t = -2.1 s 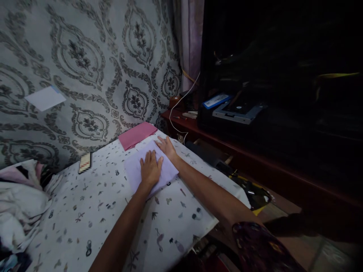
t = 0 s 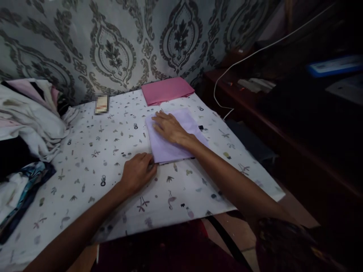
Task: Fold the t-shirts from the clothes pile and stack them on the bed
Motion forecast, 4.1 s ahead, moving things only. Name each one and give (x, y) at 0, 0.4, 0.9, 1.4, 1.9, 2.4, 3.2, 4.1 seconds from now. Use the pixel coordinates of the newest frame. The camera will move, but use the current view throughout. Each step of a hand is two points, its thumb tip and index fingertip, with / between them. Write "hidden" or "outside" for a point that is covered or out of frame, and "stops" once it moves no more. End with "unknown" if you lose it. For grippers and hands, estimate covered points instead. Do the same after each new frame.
left hand: (153, 165)/(151, 167) (153, 165)/(151, 168) (154, 168)/(154, 171) (153, 167)/(153, 171) (154, 169)/(154, 174) (155, 165)/(151, 172) (166, 143)/(165, 130) (154, 120)/(151, 121)
right hand: (154, 125)/(151, 119) (148, 126)/(148, 122) (149, 124)/(149, 121) (165, 162)/(160, 160) (159, 161)/(160, 161) (164, 168)/(163, 163) (196, 146)/(197, 134) (197, 141)/(203, 144)

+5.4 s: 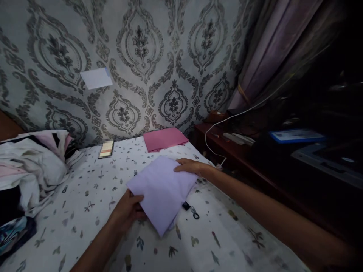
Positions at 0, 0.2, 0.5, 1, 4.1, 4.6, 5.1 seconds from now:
folded lavender t-shirt: (162, 190) (164, 176) (166, 134) (165, 138) stops
left hand: (145, 193)/(141, 185) (147, 176)/(144, 166) (150, 134)/(148, 129) (152, 138)/(150, 136) (110, 158)/(113, 152) (18, 149)/(21, 148) (4, 148)/(10, 144)
right hand: (174, 171)/(172, 169) (176, 158)/(173, 157) (177, 131)/(176, 128) (176, 134)/(175, 133) unknown

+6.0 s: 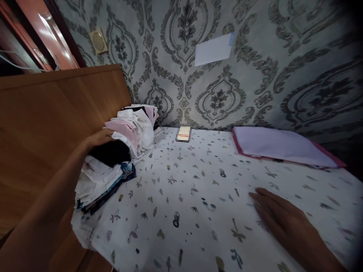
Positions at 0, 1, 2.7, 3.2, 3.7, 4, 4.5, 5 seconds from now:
white FILA t-shirt: (141, 126) (141, 126) (106, 77) hidden (223, 219) (227, 219) (212, 193) (208, 202)
left hand: (117, 140)/(115, 141) (117, 135)/(117, 132) outside unknown
right hand: (259, 208)/(251, 194) (259, 207)/(249, 195) (258, 206)/(247, 192) (254, 191)/(239, 164) (292, 237)/(278, 218) (294, 238)/(279, 215) (333, 224)/(330, 191) (295, 206)/(300, 198)

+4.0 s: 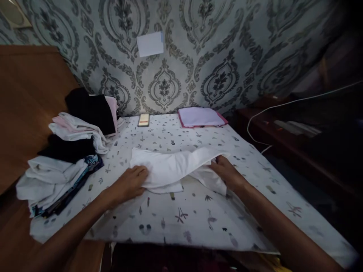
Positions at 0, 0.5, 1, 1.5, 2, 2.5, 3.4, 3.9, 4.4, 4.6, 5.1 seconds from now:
white FILA t-shirt: (177, 168) (165, 155) (167, 166) (168, 158) (170, 154) (173, 156) (169, 168) (167, 162) (167, 161) (168, 164) (178, 167)
left hand: (144, 188)/(150, 180) (107, 121)/(110, 117) (121, 156)/(118, 151) (108, 134)/(107, 134) (125, 143)/(125, 139) (103, 163)/(108, 162) (120, 143)/(122, 144) (131, 141)/(131, 140) (195, 153)/(199, 151) (197, 156)/(201, 153) (194, 128)/(195, 130)
right hand: (201, 159)/(198, 153) (213, 146)/(215, 133) (208, 148)/(211, 144) (210, 127)/(211, 126) (215, 138)/(217, 133) (234, 157)/(233, 150) (214, 134)/(216, 134) (218, 133)/(219, 130) (246, 194)/(239, 193) (236, 181)/(226, 174) (221, 129)/(220, 128)

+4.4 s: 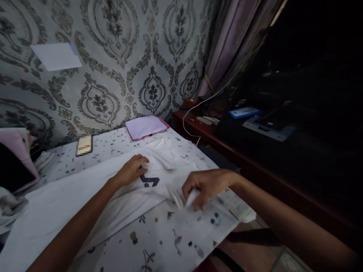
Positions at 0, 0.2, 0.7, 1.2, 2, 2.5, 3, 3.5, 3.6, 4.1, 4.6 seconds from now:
white FILA t-shirt: (116, 193) (120, 194) (133, 190) (136, 184) (137, 186) (137, 184) (134, 182) (127, 185) (125, 187) (126, 184) (122, 194)
left hand: (145, 169)/(148, 165) (148, 171)/(151, 166) (137, 143)/(138, 144) (129, 131)/(130, 128) (129, 133)/(133, 130) (125, 134)/(126, 135) (108, 143)/(111, 143) (72, 179)/(73, 173) (69, 179)/(70, 172) (62, 171)/(57, 167) (56, 175)/(56, 170)
right hand: (189, 202)/(186, 201) (181, 188)/(174, 182) (160, 138)/(159, 137) (146, 124)/(144, 120) (143, 125)/(143, 119) (145, 122)/(145, 121) (136, 127)/(134, 126) (107, 158)/(103, 155) (108, 157)/(104, 154) (105, 158)/(102, 156) (112, 159)/(109, 156)

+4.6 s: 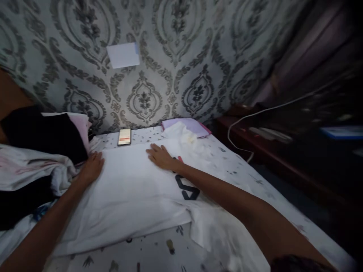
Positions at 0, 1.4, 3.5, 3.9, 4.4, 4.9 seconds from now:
white FILA t-shirt: (153, 193) (156, 188) (155, 197) (162, 195) (166, 202) (164, 194)
left hand: (102, 159)/(101, 154) (124, 215)/(128, 200) (192, 247)/(193, 239) (246, 188)/(242, 188) (248, 186)/(248, 184) (179, 239)/(179, 215)
right hand: (150, 156)/(146, 152) (202, 142)/(205, 139) (296, 237)/(291, 237) (281, 228)/(284, 234) (276, 220)/(268, 216) (236, 202)/(230, 189)

